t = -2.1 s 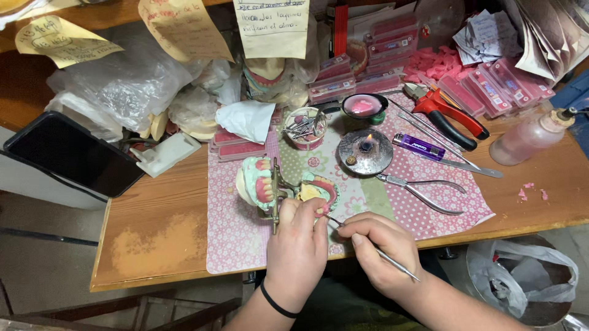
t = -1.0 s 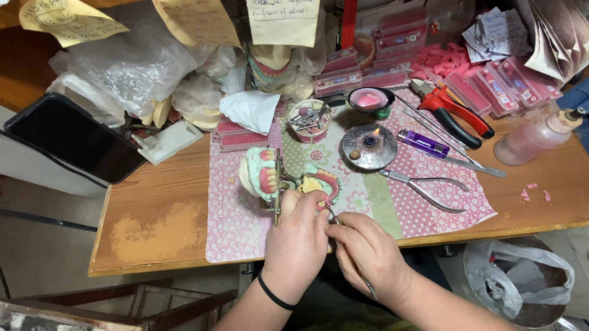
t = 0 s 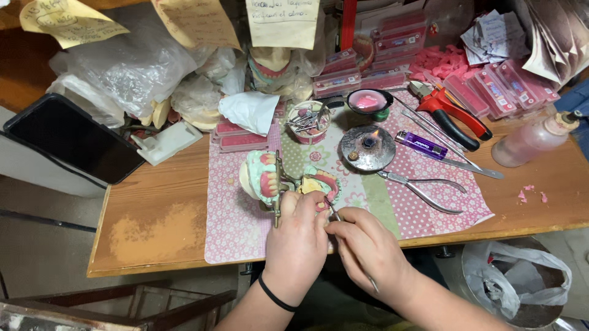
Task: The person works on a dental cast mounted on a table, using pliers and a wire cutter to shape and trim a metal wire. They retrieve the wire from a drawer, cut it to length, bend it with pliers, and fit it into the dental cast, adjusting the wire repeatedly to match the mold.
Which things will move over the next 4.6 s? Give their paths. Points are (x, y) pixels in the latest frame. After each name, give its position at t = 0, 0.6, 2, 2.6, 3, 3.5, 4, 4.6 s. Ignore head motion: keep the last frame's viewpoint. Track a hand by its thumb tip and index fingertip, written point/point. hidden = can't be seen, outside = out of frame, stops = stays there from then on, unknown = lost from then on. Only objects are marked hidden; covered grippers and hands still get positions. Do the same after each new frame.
thin metal wax carver: (353, 246) (353, 195) (404, 99) (429, 99) (418, 112) (439, 122) (421, 157) (425, 163)
pink plastic bottle torch: (531, 141) (531, 141) (531, 141) (531, 141) (531, 141) (531, 141) (531, 141) (514, 150)
left hand: (325, 214)/(323, 199) (327, 211)/(314, 195) (329, 214)/(314, 201) (329, 217)/(314, 197) (329, 216)/(313, 196) (334, 246)/(318, 227) (285, 194)/(270, 160) (273, 182)/(263, 154)
right hand: (342, 237)/(330, 227) (341, 198)/(341, 191) (387, 82)/(404, 86) (417, 87)/(431, 82) (419, 98)/(418, 97) (449, 160)/(442, 152) (432, 160)/(422, 155) (489, 160)/(537, 139)

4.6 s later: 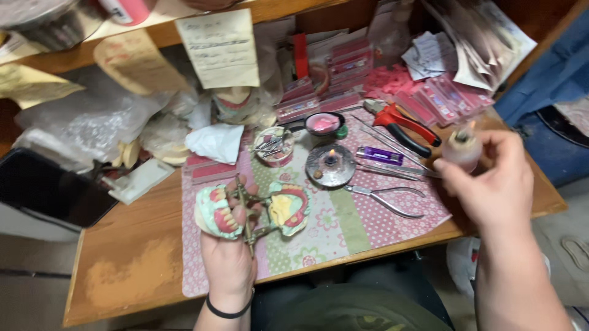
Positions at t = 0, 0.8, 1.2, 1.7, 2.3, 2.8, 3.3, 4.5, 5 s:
dental casts on hinged metal articulator: (250, 211) (251, 205) (249, 205) (253, 205) (263, 214) (265, 217) (266, 219) (271, 226) (271, 226)
pink plastic bottle torch: (460, 154) (339, 228) (339, 228) (339, 227) (485, 134) stops
flat metal wax knife: (400, 169) (400, 169) (400, 169) (400, 169) (400, 169) (412, 166) (408, 171) (337, 227) (335, 223)
left hand: (243, 209)/(232, 183) (239, 214)/(226, 184) (235, 212)/(230, 185) (237, 211)/(231, 184) (253, 222)/(240, 194) (268, 237)/(248, 198) (273, 235)/(262, 213) (283, 232)/(270, 223) (284, 233)/(273, 223)
right hand: (440, 166)/(477, 143) (326, 248)/(338, 214) (328, 246)/(337, 215) (328, 246)/(336, 215) (479, 143)/(497, 120) (439, 175)/(434, 168) (425, 176)/(423, 169) (346, 232)/(337, 224) (341, 231)/(337, 218)

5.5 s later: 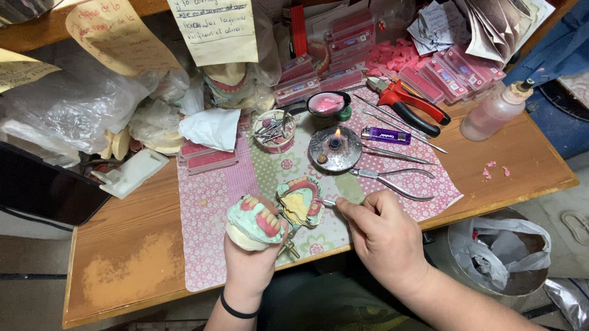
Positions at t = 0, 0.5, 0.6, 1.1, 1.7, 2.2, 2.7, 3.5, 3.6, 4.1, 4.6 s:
dental casts on hinged metal articulator: (274, 216) (275, 216) (275, 216) (274, 216) (274, 215) (275, 216) (275, 215) (267, 206) stops
flat metal wax knife: (341, 206) (340, 212) (341, 212) (340, 209) (340, 206) (340, 205) (341, 205) (315, 205) (314, 206) (304, 211) (352, 184)
left hand: (288, 222)/(274, 213) (288, 222)/(275, 213) (289, 223)/(272, 215) (289, 226)/(275, 213) (290, 227)/(274, 212) (291, 228)/(272, 211) (289, 226)/(274, 212) (281, 215)/(265, 195) stops
right hand: (349, 216)/(341, 201) (351, 220)/(341, 208) (349, 221)/(340, 206) (347, 219)/(341, 204) (347, 214)/(339, 201) (348, 212)/(338, 198) (346, 213)/(341, 199) (316, 211)/(308, 205) (316, 208)/(308, 206) (314, 208)/(311, 206) (351, 188)/(344, 183)

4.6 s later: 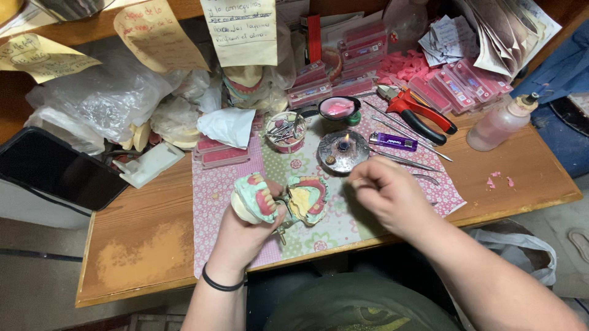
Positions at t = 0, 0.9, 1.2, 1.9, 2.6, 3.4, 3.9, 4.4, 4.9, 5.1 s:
dental casts on hinged metal articulator: (279, 200) (272, 187) (270, 187) (273, 192) (274, 189) (274, 188) (274, 188) (272, 190) stops
flat metal wax knife: (361, 183) (513, 168) (525, 163) (456, 164) (415, 161) (425, 172) stops
left hand: (288, 211)/(275, 192) (275, 191)/(264, 167) (273, 191)/(263, 167) (273, 192)/(255, 159) (271, 184)/(241, 150) (270, 185)/(241, 151) (272, 187)/(238, 150) (266, 220)/(224, 179) (234, 248)/(234, 238) (240, 245)/(241, 240)
right hand: (359, 188)/(352, 183) (517, 174)/(496, 170) (496, 171)/(510, 172) (464, 165)/(469, 162) (413, 162)/(425, 164) (323, 201)/(324, 200) (404, 151)/(401, 139) (422, 175)/(408, 182) (370, 185)/(377, 196) (370, 184)/(380, 182)

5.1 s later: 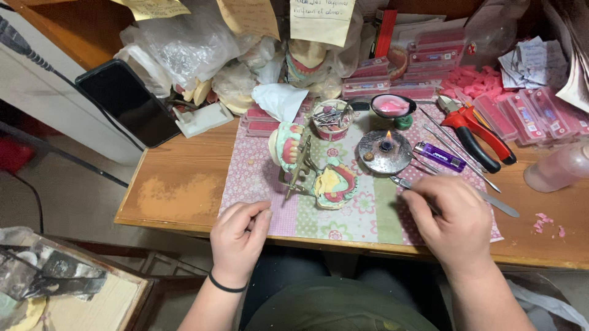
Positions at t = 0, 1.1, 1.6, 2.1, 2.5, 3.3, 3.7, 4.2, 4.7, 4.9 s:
red and black wire cutters: (472, 130) (472, 130) (472, 130) (472, 130) (472, 130) (472, 130) (472, 130) (472, 130) (468, 116) (465, 117)
wooden drawer: hidden (224, 249) (250, 241) (244, 278) (241, 303) (235, 319) stops
thin wire coil with plastic tag: hidden hidden hidden (257, 276) (257, 276) (246, 297) (232, 282) (225, 303) (222, 302) (225, 313)
left hand: (267, 211)/(269, 206) (248, 253)/(245, 254) (261, 257)/(258, 248) outside/(244, 330) outside (217, 320)/(216, 317) (191, 310)/(186, 298) (168, 302)/(175, 289) (162, 308)/(177, 310) (172, 324)/(186, 320)
right hand: (410, 190)/(422, 190) (409, 190)/(417, 180) (406, 190)/(411, 190) (407, 185)/(412, 189) (394, 208)/(395, 217) (279, 312)/(270, 314) (268, 254)/(257, 253) (278, 278)/(262, 234) (471, 132)/(497, 131) (457, 136)/(495, 132)

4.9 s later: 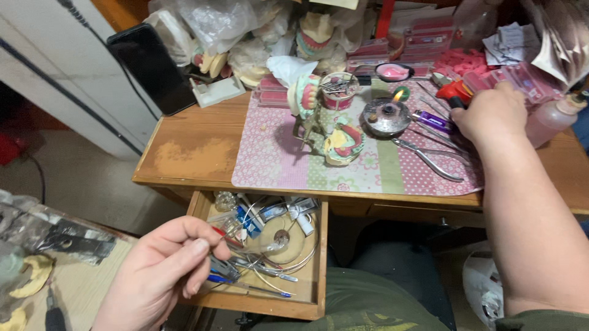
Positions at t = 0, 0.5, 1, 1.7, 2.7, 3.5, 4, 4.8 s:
red and black wire cutters: (455, 93) (451, 107) (308, 237) (259, 248) (266, 242) (268, 240) (268, 234) (293, 249)
thin wire coil with plastic tag: (248, 245) (244, 255) (243, 259) (138, 247) (154, 235) (152, 239) (173, 225) (226, 145)
left hand: (205, 243)/(217, 243) (214, 246)/(234, 230) (203, 239)/(211, 246) (211, 266)/(222, 235) (219, 267)/(235, 234) (221, 269)/(235, 235) (228, 239)/(231, 246) (276, 147)/(279, 143)
right hand: (448, 110)/(481, 107) (464, 136)/(462, 139) (321, 266)/(303, 258) (282, 269)/(246, 267) (301, 258)/(269, 255) (305, 253)/(289, 236) (291, 233)/(275, 218) (316, 241)/(308, 227)

